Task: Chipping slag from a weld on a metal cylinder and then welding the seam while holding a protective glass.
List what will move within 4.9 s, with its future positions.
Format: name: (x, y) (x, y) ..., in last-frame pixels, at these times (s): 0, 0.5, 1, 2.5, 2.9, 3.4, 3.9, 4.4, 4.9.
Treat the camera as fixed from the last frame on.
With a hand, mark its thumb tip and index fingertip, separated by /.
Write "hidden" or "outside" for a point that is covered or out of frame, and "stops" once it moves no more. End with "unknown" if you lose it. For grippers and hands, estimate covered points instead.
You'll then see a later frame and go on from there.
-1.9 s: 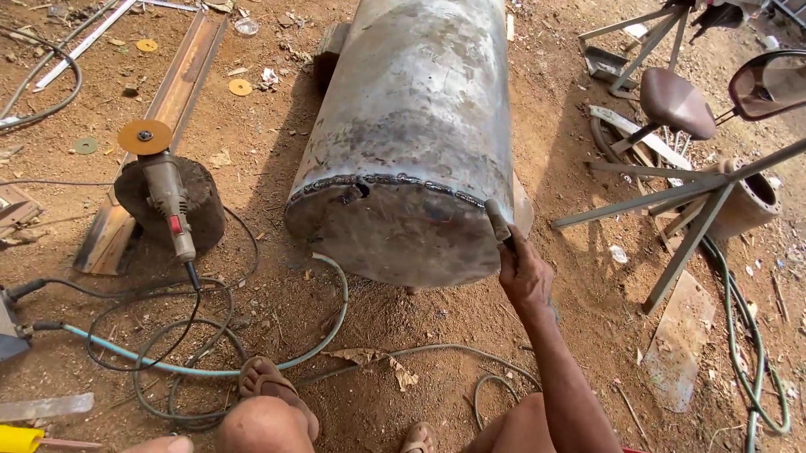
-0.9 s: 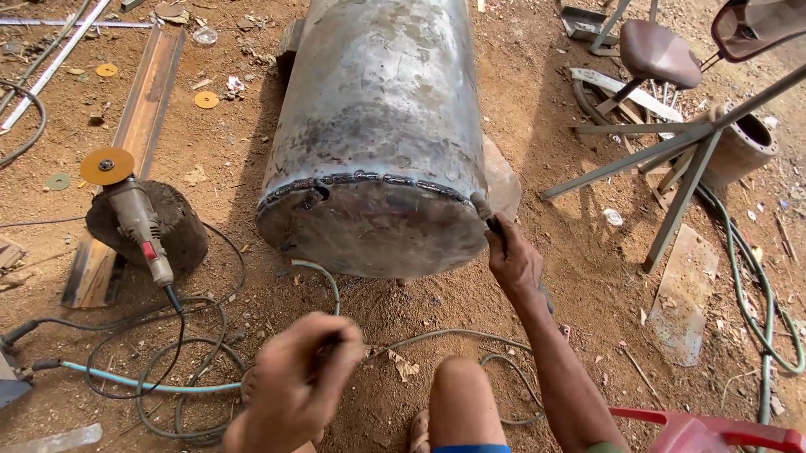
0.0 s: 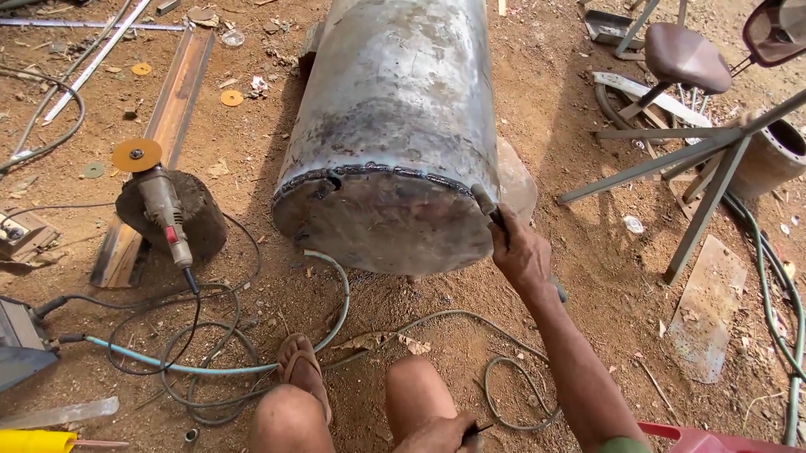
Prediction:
T-shaped metal chipping hammer: (500, 221) (503, 222) (500, 214) (467, 214) (466, 216) (494, 214) (496, 226) (495, 218) (489, 218)
dark rectangular welding glass: (476, 430) (462, 410) (448, 390) (298, 277) (302, 269) (296, 272) (308, 271) stops
left hand: (475, 439)/(470, 438) (461, 430)/(452, 406) (446, 401)/(438, 396) (313, 279)/(320, 277) (322, 270)/(329, 269) (319, 275)/(325, 274) (331, 273)/(337, 272) stops
right hand: (493, 223)/(499, 203) (495, 219)/(498, 199) (492, 224)/(500, 208) (464, 203)/(457, 203) (465, 214)/(459, 210) (496, 222)/(495, 214) (488, 230)/(486, 220) (492, 224)/(490, 217) (487, 227)/(490, 214)

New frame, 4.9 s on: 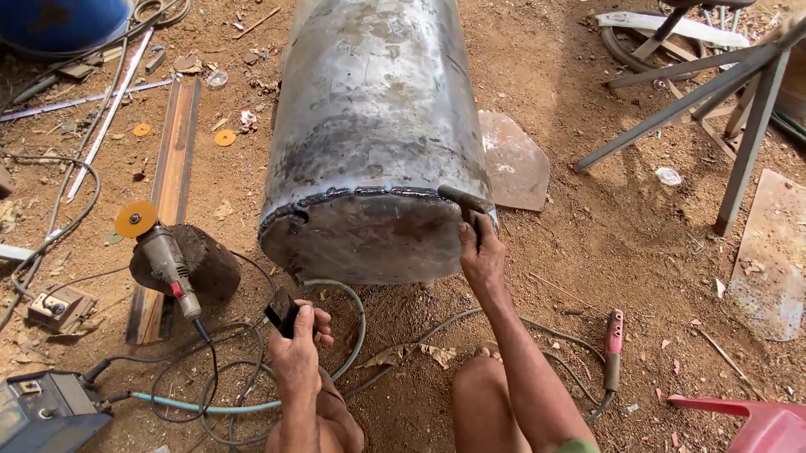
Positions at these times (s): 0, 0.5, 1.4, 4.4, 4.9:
T-shaped metal chipping hammer: (471, 220) (483, 231) (536, 269) (464, 335) (437, 319)
right hand: (469, 230)/(472, 215) (479, 234)/(475, 228) (537, 255)/(527, 257) (463, 329)/(461, 339) (437, 311)/(436, 316)

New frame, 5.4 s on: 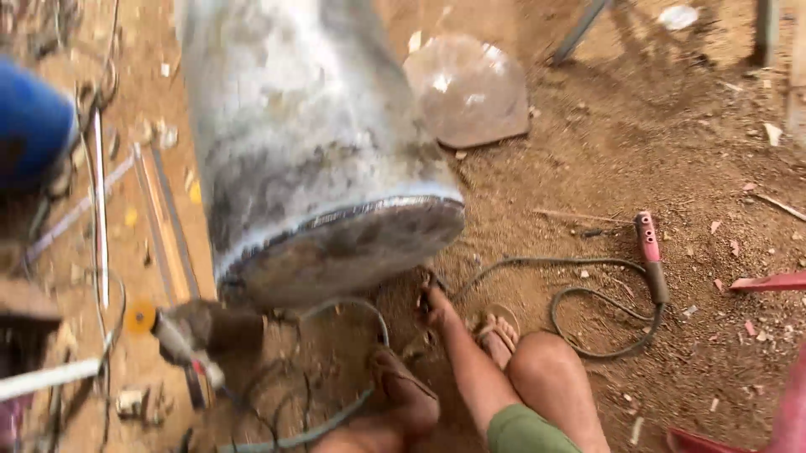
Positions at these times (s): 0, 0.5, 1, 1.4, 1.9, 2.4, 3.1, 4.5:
T-shaped metal chipping hammer: (427, 292) (455, 288) (466, 280) (473, 268) (479, 274) (490, 285) (490, 276) (490, 277)
dark rectangular welding glass: hidden (315, 313) (313, 302) (315, 297) (427, 281) (385, 314) (196, 303) (183, 258)
large steel cylinder: (315, 145) (315, 145) (315, 145) (315, 145) (315, 145) (315, 145) (323, 153) (332, 156)
right hand: (421, 291)/(422, 283) (435, 276)/(437, 277) (447, 279)/(447, 278) (448, 279)/(453, 282) (465, 270)/(463, 278) (485, 288)/(489, 296) (476, 285)/(476, 290) (461, 277)/(463, 280)

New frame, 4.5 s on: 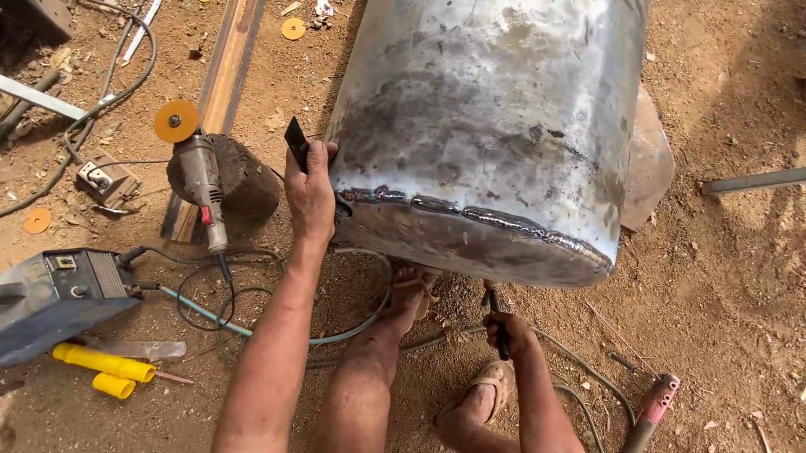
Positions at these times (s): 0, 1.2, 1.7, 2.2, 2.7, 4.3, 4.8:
T-shaped metal chipping hammer: (497, 321) (509, 336) (493, 370) (447, 383) stops
dark rectangular welding glass: (298, 145) (248, 166) (232, 184) (330, 426) hidden hidden outside
red electrode holder with welding rod: (654, 409) (654, 409) (654, 409) (654, 409) (660, 405) outside outside
large steel cylinder: (489, 136) (461, 130) (477, 115) stops
left hand: (321, 138)/(332, 147) (262, 161)/(279, 165) (252, 178)/(269, 176) (389, 366)/(380, 354) (451, 286)/(445, 291) unknown
right hand: (490, 315)/(488, 318) (495, 338)/(494, 342) (476, 371)/(478, 373) (575, 347)/(569, 352) (645, 415)/(646, 428) outside/(690, 444) outside

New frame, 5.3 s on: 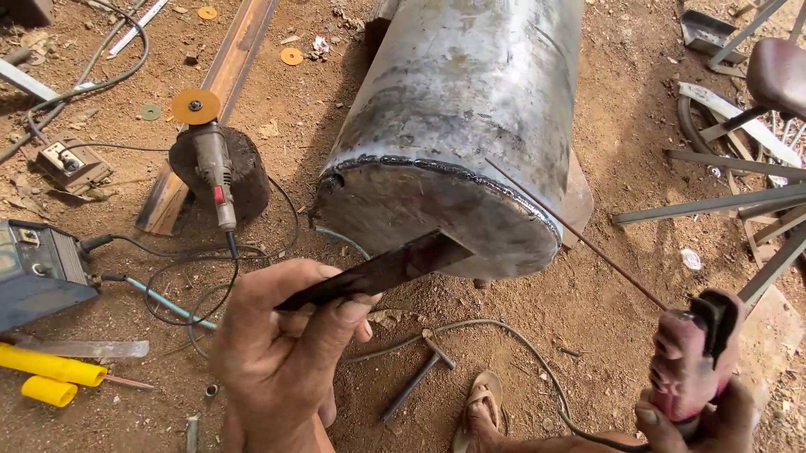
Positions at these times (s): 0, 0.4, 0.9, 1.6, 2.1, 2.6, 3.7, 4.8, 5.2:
dark rectangular welding glass: (374, 273) (429, 307) (429, 379) (441, 326) (454, 359) (488, 397) (495, 405) (424, 334) (478, 385)
red electrode holder with welding rod: (691, 371) (643, 344) (616, 346) (606, 333) (603, 331) (597, 330) (592, 332) (615, 338) (607, 334)
left hand: (357, 303)/(322, 277) (389, 353)/(370, 303) (378, 416)/(365, 351) (399, 356)/(392, 305) (401, 386)/(401, 330) (433, 401)/(447, 359) (442, 409)/(457, 366) (375, 376)/(363, 318) (425, 400)/(436, 351)
right hand: (646, 407)/(701, 375) (606, 395)/(661, 366) (581, 399)/(630, 376) (576, 388)/(629, 359) (574, 386)/(624, 359) (569, 381)/(618, 354) (564, 383)/(620, 356) (581, 386)/(617, 363) (576, 382)/(611, 363)

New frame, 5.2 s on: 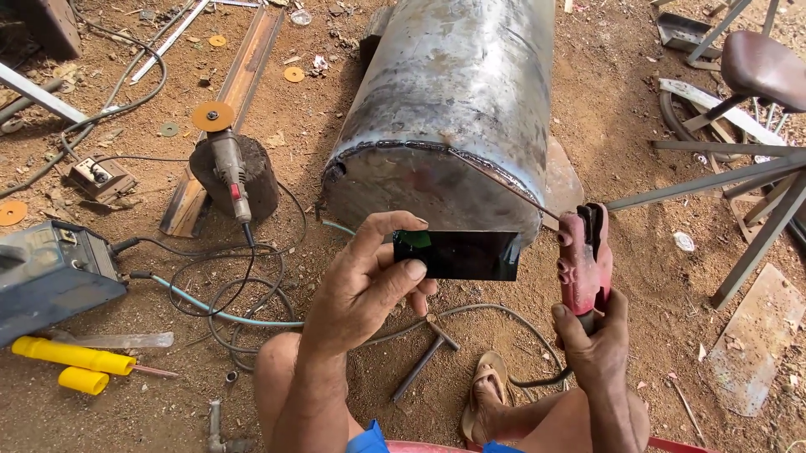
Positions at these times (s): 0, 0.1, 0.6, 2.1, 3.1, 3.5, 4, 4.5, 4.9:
dark rectangular welding glass: (456, 255) (461, 260) (468, 266) (410, 217) (465, 255) (474, 267) (426, 220) (444, 233) (472, 265)
red electrode holder with welding rod: (583, 271) (583, 270) (597, 271) (605, 272) (595, 259) (596, 260) (602, 262) (597, 261) (594, 260)
left hand: (416, 269)/(423, 233) (422, 272)/(429, 239) (428, 275)/(436, 241) (383, 250)/(371, 209) (427, 269)/(431, 235) (435, 277)/(442, 243) (395, 250)/(385, 210) (409, 259)/(406, 220) (432, 274)/(440, 243)
right hand: (557, 310)/(589, 296) (557, 310)/(588, 295) (568, 305)/(592, 289) (574, 313)/(601, 299) (572, 303)/(605, 283) stops

